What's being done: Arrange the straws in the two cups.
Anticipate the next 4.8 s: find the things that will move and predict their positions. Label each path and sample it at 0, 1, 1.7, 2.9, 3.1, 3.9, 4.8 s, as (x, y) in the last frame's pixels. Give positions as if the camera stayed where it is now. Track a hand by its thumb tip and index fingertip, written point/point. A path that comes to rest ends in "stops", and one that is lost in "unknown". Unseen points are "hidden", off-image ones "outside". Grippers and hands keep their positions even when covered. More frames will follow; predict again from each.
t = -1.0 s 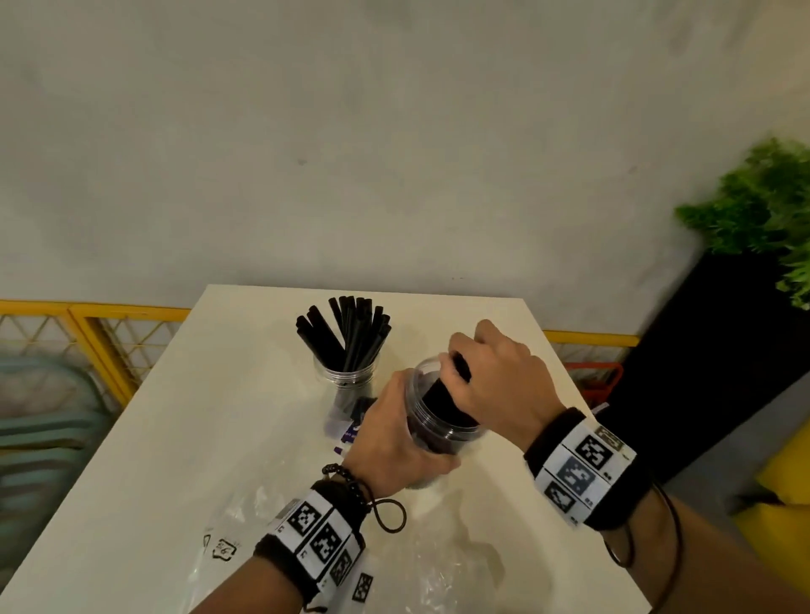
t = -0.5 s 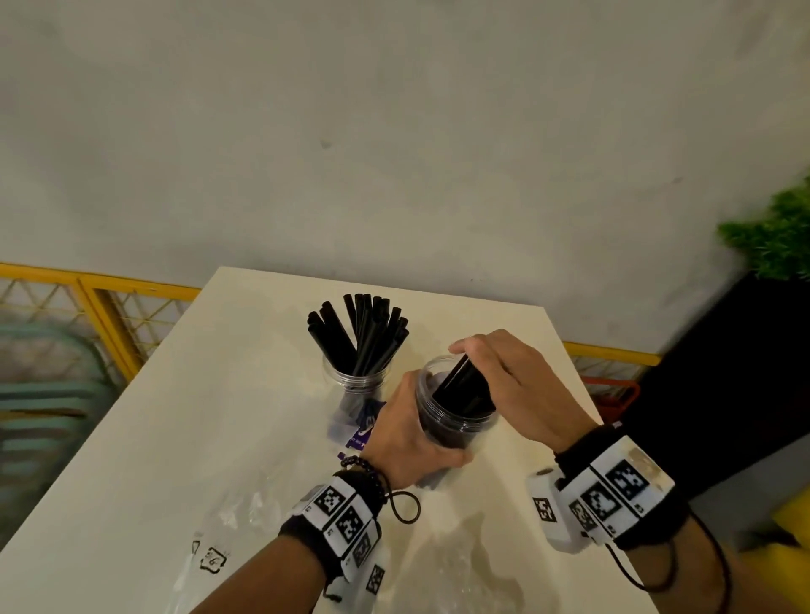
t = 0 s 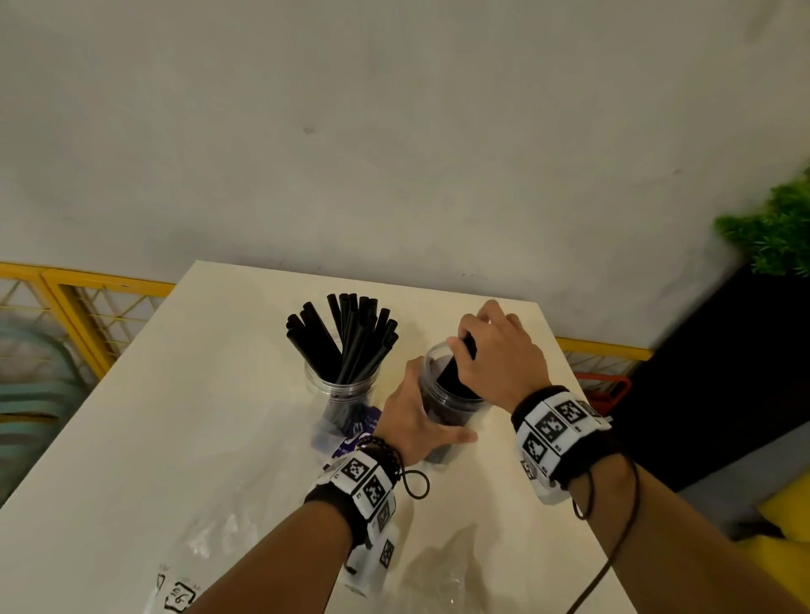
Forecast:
tall clear plastic cup: (449, 403) (451, 395) (451, 394) (434, 396) stops
bunch of thin black straws: (458, 377) (465, 366) (465, 369) (460, 370) (441, 373) (435, 354) (435, 354)
bunch of thick black straws: (343, 357) (343, 357) (343, 357) (343, 357) (343, 357) (351, 377) (340, 370)
left hand: (478, 437)/(437, 362) (470, 427)/(436, 357) (472, 427)/(438, 357) (401, 429)/(381, 435) (326, 406)/(292, 394) (362, 424)/(325, 352) (357, 421)/(319, 353)
right hand: (453, 338)/(464, 339) (463, 322)/(466, 331) (474, 327)/(480, 333) (470, 315)/(469, 313) (448, 305)/(441, 310) (358, 331)/(354, 342) (311, 282)/(308, 319)

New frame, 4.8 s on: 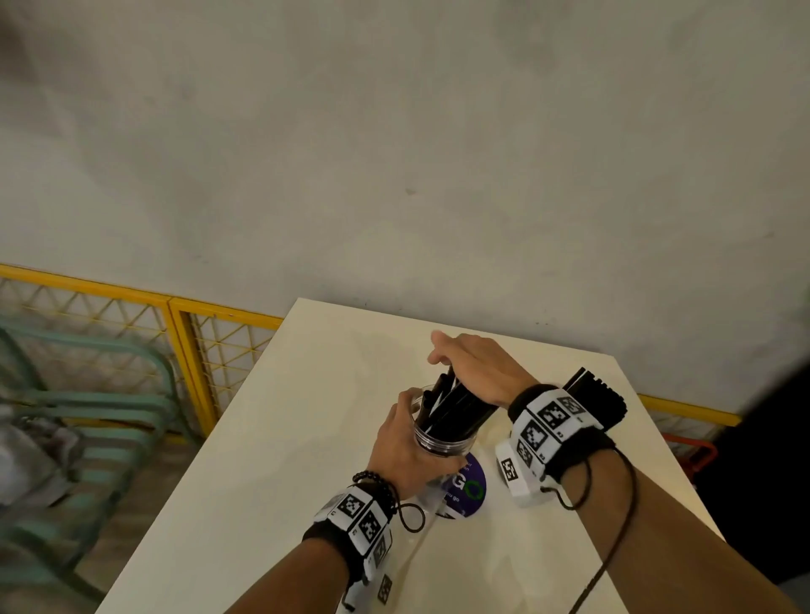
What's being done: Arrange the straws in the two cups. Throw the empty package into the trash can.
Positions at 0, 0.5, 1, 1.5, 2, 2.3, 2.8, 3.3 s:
left hand: (466, 460)/(427, 392) (466, 457)/(427, 389) (463, 455)/(427, 389) (464, 455)/(428, 387) (463, 456)/(427, 387) (463, 459)/(420, 381) (386, 438)/(376, 445) outside/(347, 570)
right hand: (438, 330)/(426, 361) (448, 371)/(455, 375) (479, 313)/(470, 336) (445, 360)/(452, 365) (435, 366)/(448, 365) (435, 364)/(446, 363) outside outside

